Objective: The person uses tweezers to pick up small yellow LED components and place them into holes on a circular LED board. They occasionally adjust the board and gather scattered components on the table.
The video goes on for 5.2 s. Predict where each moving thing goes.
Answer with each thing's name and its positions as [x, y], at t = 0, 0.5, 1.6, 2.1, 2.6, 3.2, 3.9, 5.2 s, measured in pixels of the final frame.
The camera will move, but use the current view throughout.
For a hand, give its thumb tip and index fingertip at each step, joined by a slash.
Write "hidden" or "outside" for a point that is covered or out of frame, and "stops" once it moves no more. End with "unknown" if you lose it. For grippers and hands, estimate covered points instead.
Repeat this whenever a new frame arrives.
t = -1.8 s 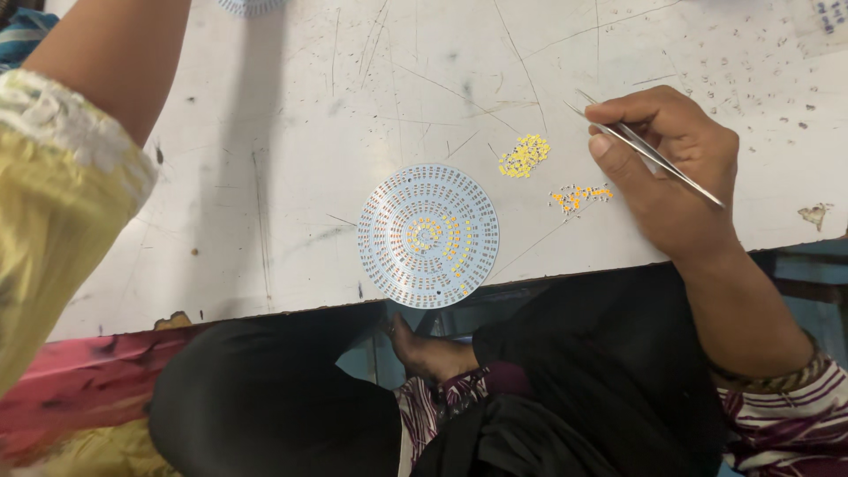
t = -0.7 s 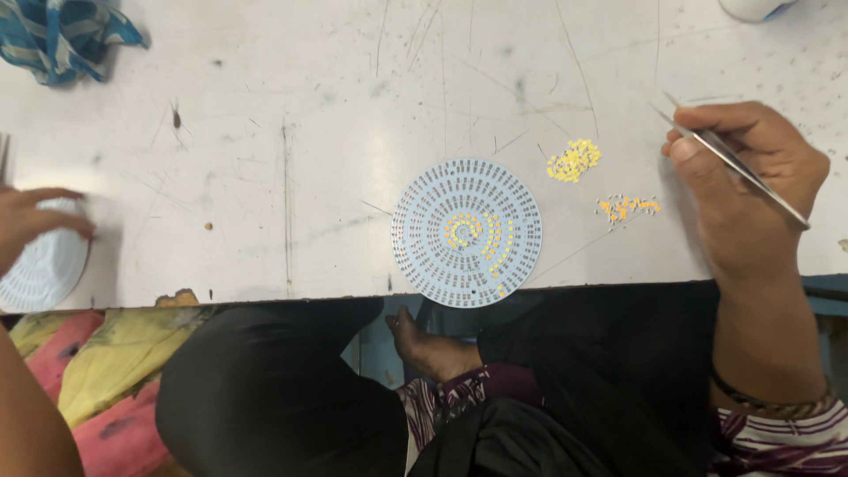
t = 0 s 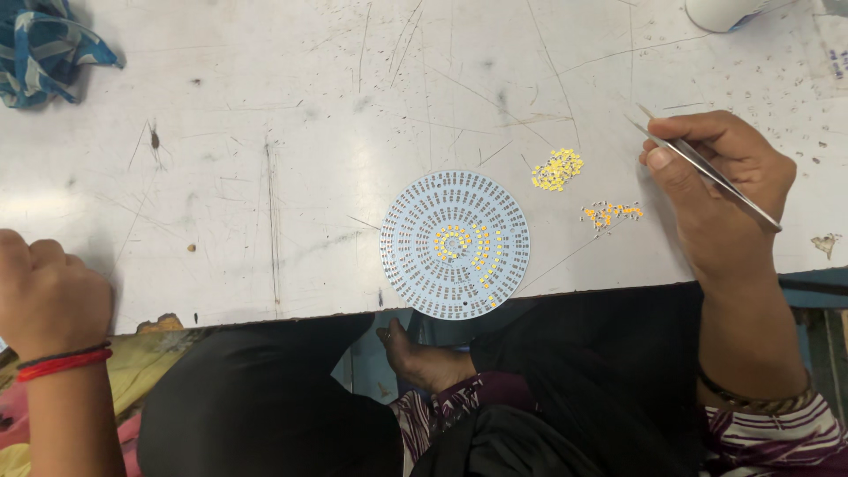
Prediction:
metal tweezers: [709, 171] [698, 168] [705, 175] [691, 175] [680, 164] [662, 158] [646, 152] [663, 171]
left hand: [65, 265]/[65, 261] [25, 277]/[27, 280] [64, 259]/[70, 254] [51, 254]/[60, 237] [1, 281]/[8, 277] [29, 246]/[44, 210] [94, 241]/[49, 215] [106, 261]/[95, 268]
right hand: [653, 148]/[658, 126] [645, 150]/[652, 127] [652, 153]/[658, 134] [638, 158]/[646, 136] [631, 155]/[634, 134] [388, 306]/[372, 322] [521, 226]/[510, 217] [625, 158]/[624, 143]

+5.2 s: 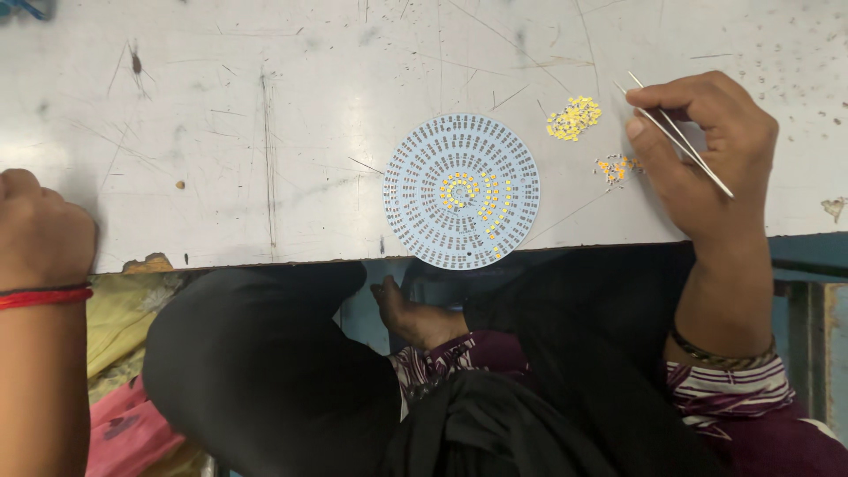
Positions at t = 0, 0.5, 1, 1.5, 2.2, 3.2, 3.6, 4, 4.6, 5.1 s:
metal tweezers: [678, 139] [690, 146] [723, 122] [792, 126] [787, 118] [754, 128] [754, 130] [762, 131] [759, 135] [753, 128]
left hand: [62, 216]/[51, 223] [41, 165]/[72, 144] outside outside [615, 427]/[619, 408] [602, 466]/[597, 451] [590, 468]/[586, 454] [591, 466]/[586, 452] [590, 465]/[584, 451] [586, 457]/[580, 442]
right hand: [639, 123]/[640, 106] [648, 127]/[649, 106] [679, 114]/[681, 84] [741, 109]/[768, 48] [731, 107]/[757, 49] [699, 116]/[704, 73] [698, 116]/[702, 73] [725, 108]/[705, 68] [723, 109]/[704, 70] [713, 108]/[695, 70]

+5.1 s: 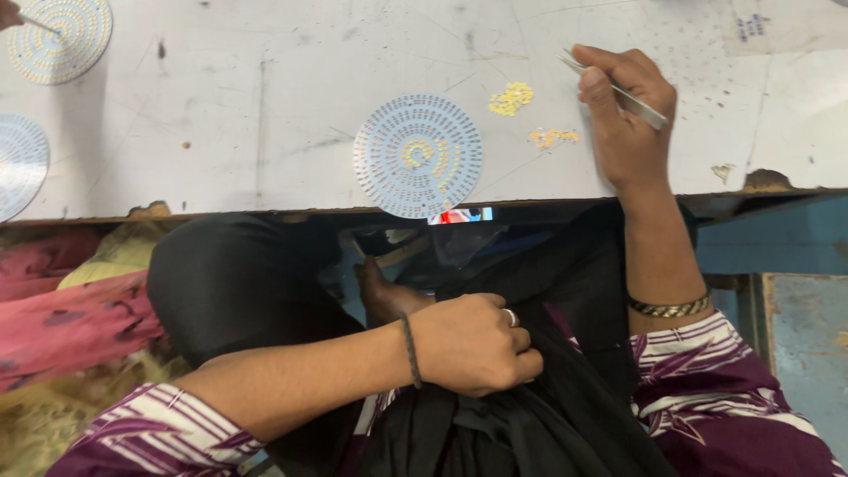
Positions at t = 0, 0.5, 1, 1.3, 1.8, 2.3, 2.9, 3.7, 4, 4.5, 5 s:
metal tweezers: [619, 91] [617, 90] [627, 90] [692, 75] [582, 102] [562, 87] [608, 190] [591, 194] [593, 182] [584, 185] [579, 184]
round pale blue LED board: [417, 156] [417, 156] [417, 156] [417, 156] [429, 161] [412, 135] [411, 143] stops
left hand: [509, 372]/[505, 358] [502, 370]/[498, 353] [530, 148]/[516, 121] [370, 61]/[363, 54] [341, 58]/[348, 74] [335, 52]/[344, 66] [354, 26]/[364, 40] [368, 55]/[385, 57] stops
right hand: [585, 72]/[580, 55] [584, 73]/[582, 59] [593, 75]/[597, 56] [673, 55]/[662, 35] [588, 101]/[570, 81] [564, 80]/[545, 64] [583, 182]/[572, 166] [557, 179]/[560, 172] [569, 169]/[576, 160] [560, 176]/[566, 162] [556, 175]/[561, 161]

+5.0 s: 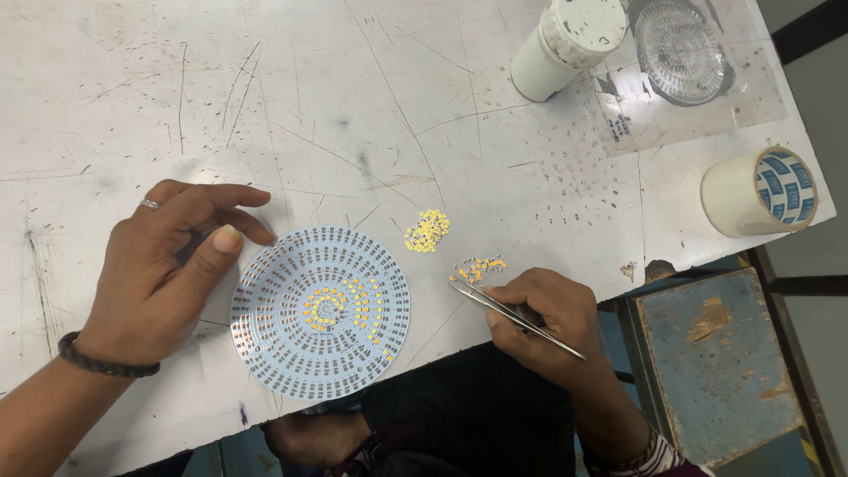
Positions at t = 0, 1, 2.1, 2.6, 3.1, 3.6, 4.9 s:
metal tweezers: [519, 318] [522, 320] [466, 374] [461, 366] [511, 342] [513, 322] [458, 355]
right hand: [492, 308]/[494, 293] [498, 314]/[496, 297] [439, 357]/[443, 344] [429, 357]/[432, 342] [476, 328]/[478, 313] [485, 311]/[488, 293] [427, 350]/[432, 332]

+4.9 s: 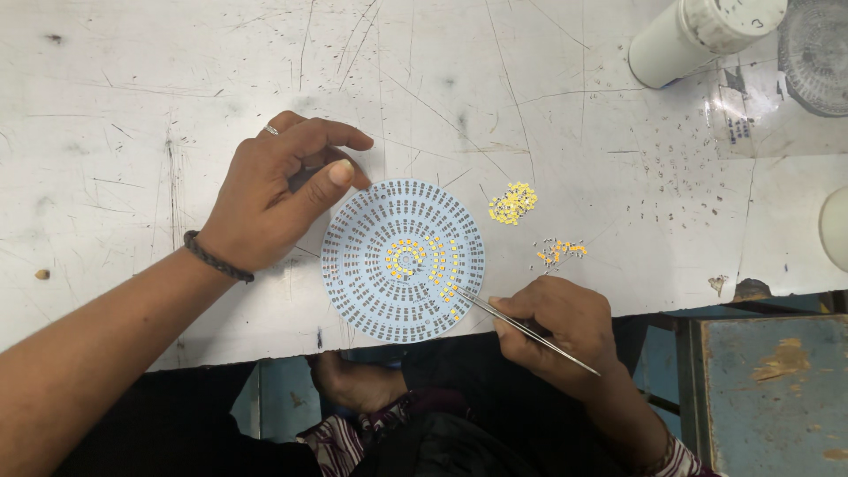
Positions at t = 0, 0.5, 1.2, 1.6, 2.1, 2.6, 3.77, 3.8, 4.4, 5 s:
metal tweezers: [527, 333] [606, 305] [552, 309] [529, 316] [625, 298] [604, 304] [532, 298] [532, 299] [562, 247] [547, 196]
left hand: [352, 175]/[363, 149] [336, 161]/[352, 138] [340, 173]/[354, 145] [343, 178]/[356, 151] [339, 169]/[354, 143] [333, 170]/[349, 142] [344, 183]/[358, 149] [344, 183]/[357, 150] [356, 159]/[367, 135] [368, 103]/[382, 94]
right hand: [495, 322]/[504, 305] [577, 285]/[583, 272] [528, 307]/[525, 289] [500, 315]/[497, 293] [588, 284]/[588, 273] [574, 287]/[579, 277] [505, 307]/[497, 285] [505, 307]/[497, 285] [546, 251]/[544, 242] [542, 211]/[539, 211]

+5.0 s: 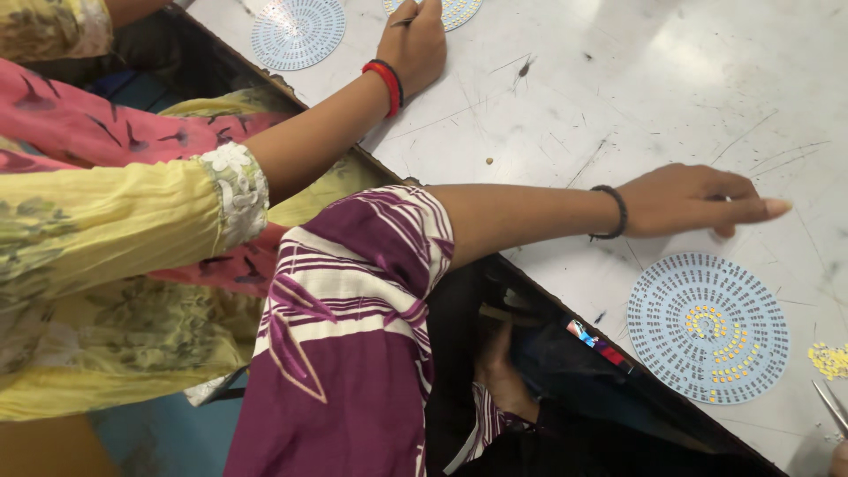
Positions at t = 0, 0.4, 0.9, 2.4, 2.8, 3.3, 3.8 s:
metal tweezers: [833, 408] outside outside outside outside outside hidden
left hand: [777, 212]/[750, 219] [726, 174]/[679, 178] [689, 154]/[663, 176] [772, 210]/[754, 194] [730, 185]/[721, 183] [781, 58]/[782, 55] [817, 41]/[808, 42]
right hand: [810, 418]/[805, 417] [844, 414]/[826, 415] outside outside outside outside outside

